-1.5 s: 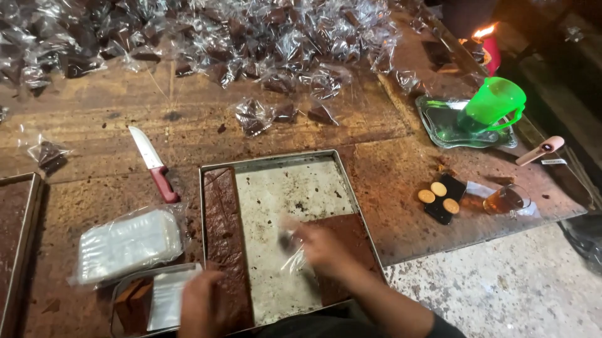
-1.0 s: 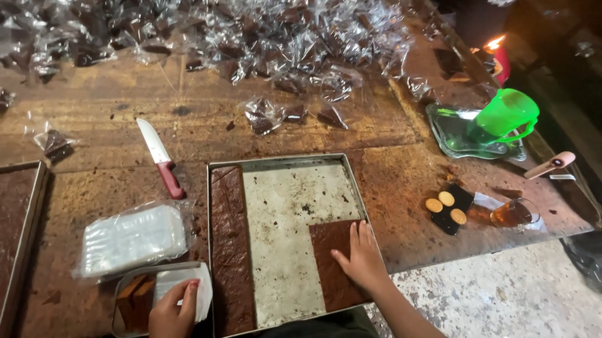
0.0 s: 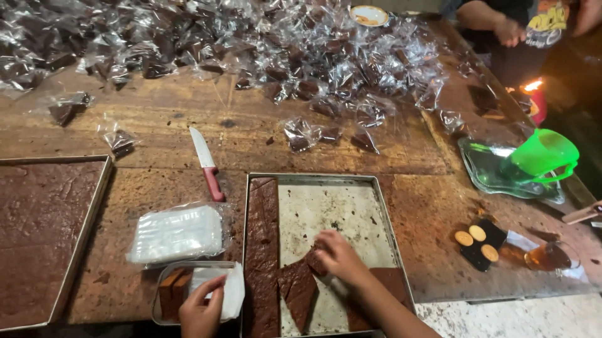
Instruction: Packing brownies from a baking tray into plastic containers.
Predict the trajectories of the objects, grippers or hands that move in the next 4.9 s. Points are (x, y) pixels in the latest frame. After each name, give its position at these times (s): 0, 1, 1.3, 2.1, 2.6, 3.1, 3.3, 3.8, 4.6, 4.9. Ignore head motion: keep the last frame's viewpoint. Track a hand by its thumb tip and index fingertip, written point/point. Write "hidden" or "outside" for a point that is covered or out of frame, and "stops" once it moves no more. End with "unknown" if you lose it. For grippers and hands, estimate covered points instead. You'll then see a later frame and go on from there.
brownie wedge: (317, 261) (295, 274) hidden hidden hidden hidden hidden hidden hidden hidden
brownie wedge: hidden (320, 256) (320, 256) (261, 279) hidden hidden hidden hidden hidden hidden
brownie wedge: hidden hidden hidden hidden hidden hidden hidden hidden (333, 281) (295, 273)
left hand: (218, 288)/(223, 278) (298, 303)/(298, 273) (228, 303)/(227, 290) (247, 295)/(255, 261) (234, 303)/(231, 302) (243, 302)/(247, 283) (238, 302)/(253, 283) (270, 286)/(271, 261) (230, 300)/(224, 300) (262, 298)/(267, 262)
right hand: (316, 252)/(313, 237) (293, 283)/(298, 272) (338, 231)/(349, 197) (304, 300)/(262, 279) (325, 224)/(321, 200) (298, 282)/(295, 256) (304, 293)/(311, 277) (287, 293)/(268, 266) (334, 289)/(319, 273) (306, 288)/(293, 267)

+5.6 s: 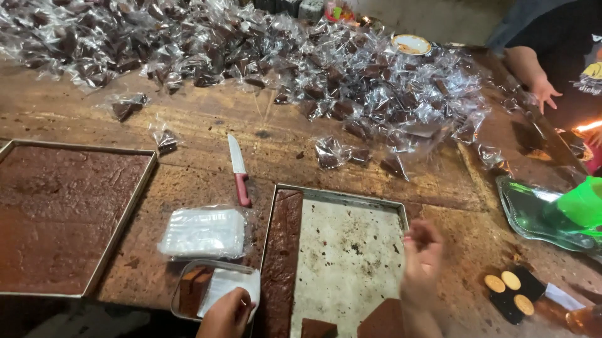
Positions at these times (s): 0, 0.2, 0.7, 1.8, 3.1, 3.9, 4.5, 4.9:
brownie wedge: (318, 329) (318, 329) (310, 280) hidden hidden hidden hidden hidden
brownie wedge: hidden hidden hidden hidden (397, 309) (357, 261) (333, 267) hidden
left hand: (252, 305)/(244, 308) (248, 304)/(251, 294) (262, 308)/(270, 275) (217, 312)/(217, 283) (251, 301)/(242, 300) (248, 298)/(250, 293) (278, 314)/(285, 291) (242, 311)/(244, 305)
right hand: (404, 241)/(412, 223) (315, 309)/(317, 302) (323, 298)/(314, 274) (278, 272)/(279, 268) (392, 301)/(402, 303) (351, 269)/(350, 258) (330, 266)/(322, 261) (334, 282)/(317, 257)

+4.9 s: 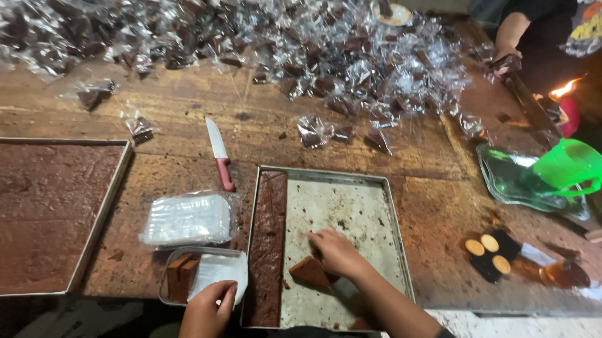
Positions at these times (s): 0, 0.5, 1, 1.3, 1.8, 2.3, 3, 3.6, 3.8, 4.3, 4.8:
brownie wedge: (318, 252) (281, 273) hidden hidden hidden hidden hidden hidden hidden hidden hidden
brownie wedge: (322, 276) (322, 276) (322, 276) (336, 287) (269, 279) hidden hidden hidden hidden hidden hidden
brownie wedge: (304, 271) (304, 271) (304, 271) (304, 271) (304, 271) (304, 271) (293, 298) (290, 274) hidden hidden hidden
brownie wedge: hidden hidden hidden hidden hidden hidden hidden hidden hidden (365, 315) (297, 269)
left hand: (234, 291)/(235, 285) (273, 278)/(275, 245) (235, 291)/(236, 293) (242, 290)/(240, 285) (266, 282)/(271, 255) (242, 294)/(240, 275) (244, 291)/(254, 273) (293, 308)/(308, 289) (240, 291)/(241, 275) (234, 285)/(238, 285) (243, 290)/(260, 264)
right hand: (322, 257)/(305, 235) (287, 283)/(274, 265) (328, 247)/(325, 250) (328, 296)/(325, 279) (294, 288)/(271, 273) (367, 218)/(379, 192) (292, 320)/(287, 294) (295, 281)/(281, 267) (353, 239)/(357, 214) (359, 294)/(380, 307) (297, 266)/(301, 266)

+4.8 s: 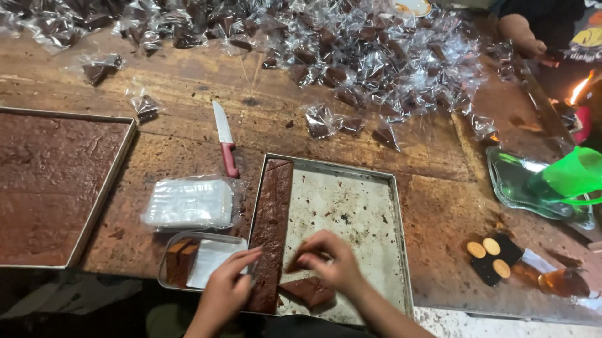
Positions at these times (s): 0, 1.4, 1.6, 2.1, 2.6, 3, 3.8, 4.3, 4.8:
brownie wedge: (299, 290) (280, 268) (292, 269) hidden hidden hidden hidden hidden hidden
brownie wedge: (320, 296) (320, 296) (320, 296) (299, 290) (270, 261) (344, 209) hidden hidden hidden
brownie wedge: hidden hidden hidden hidden hidden (332, 314) (372, 289) (308, 223) (303, 223)
left hand: (244, 278)/(262, 253) (274, 278)/(278, 242) (274, 288)/(289, 272) (238, 275)/(237, 276) (255, 270)/(259, 236) (257, 280)/(254, 259) (232, 270)/(243, 253) (263, 275)/(269, 241) (229, 271)/(229, 239)
right hand: (300, 257)/(304, 258) (281, 271)/(275, 261) (308, 265)/(288, 257) (309, 305)/(290, 287) (288, 271)/(270, 260) (351, 220)/(358, 196) (377, 307)/(361, 288) (337, 237)/(331, 225) (301, 237)/(298, 227)

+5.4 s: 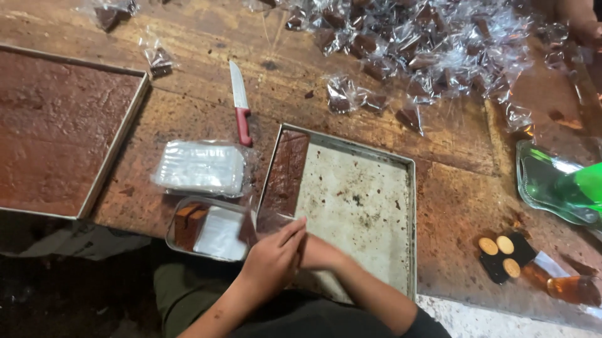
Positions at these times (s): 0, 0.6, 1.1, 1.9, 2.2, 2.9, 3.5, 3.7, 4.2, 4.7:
brownie wedge: hidden hidden (282, 140) (344, 182) (300, 223) hidden hidden hidden hidden hidden
brownie wedge: hidden hidden hidden (349, 205) (349, 205) (347, 201) (324, 195) (316, 213) (307, 263) (309, 257)
left hand: (297, 246)/(304, 228) (243, 240)/(246, 242) (238, 241)/(243, 247) (239, 237)/(252, 219) (283, 249)/(291, 213) (232, 241)/(233, 232) (228, 253)/(240, 238) (245, 261)/(255, 251) (284, 255)/(298, 230) (310, 272)/(322, 250)
right hand: (289, 226)/(286, 235) (298, 131)/(305, 138) (274, 132)/(280, 131) (354, 196)/(352, 188) (296, 230)/(297, 222) (357, 212)/(353, 211) (322, 207)/(327, 198) (320, 213)/(315, 206) (329, 281)/(313, 266) (318, 273)/(324, 273)

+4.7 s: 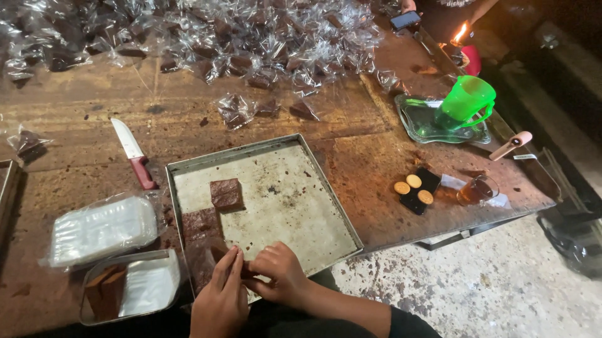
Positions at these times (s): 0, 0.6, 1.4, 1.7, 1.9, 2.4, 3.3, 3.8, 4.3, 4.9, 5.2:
brownie wedge: (235, 266) (189, 278) hidden hidden hidden hidden hidden hidden hidden hidden hidden
brownie wedge: (225, 188) (225, 188) (224, 197) (257, 226) (256, 222) (211, 242) hidden hidden hidden hidden hidden
brownie wedge: (228, 201) (228, 201) (226, 210) (247, 238) (248, 242) (234, 246) (205, 256) (230, 210) hidden hidden hidden
left hand: (236, 278)/(239, 252) (234, 286)/(236, 256) (173, 291)/(166, 296) (166, 293)/(162, 294) (166, 285)/(174, 279) (224, 301)/(223, 264) (192, 287)/(191, 249) (182, 279)/(177, 265) (187, 280)/(183, 271) (169, 286)/(172, 270) (180, 288)/(181, 256)
right hand: (241, 275)/(245, 271) (235, 295)/(232, 296) (215, 208)/(213, 194) (250, 235)/(243, 219) (253, 231)/(253, 219) (225, 255)/(210, 235) (232, 264)/(208, 244) (245, 204)/(233, 188) (216, 242)/(218, 226) (209, 225)/(207, 207) (216, 213)/(209, 203)

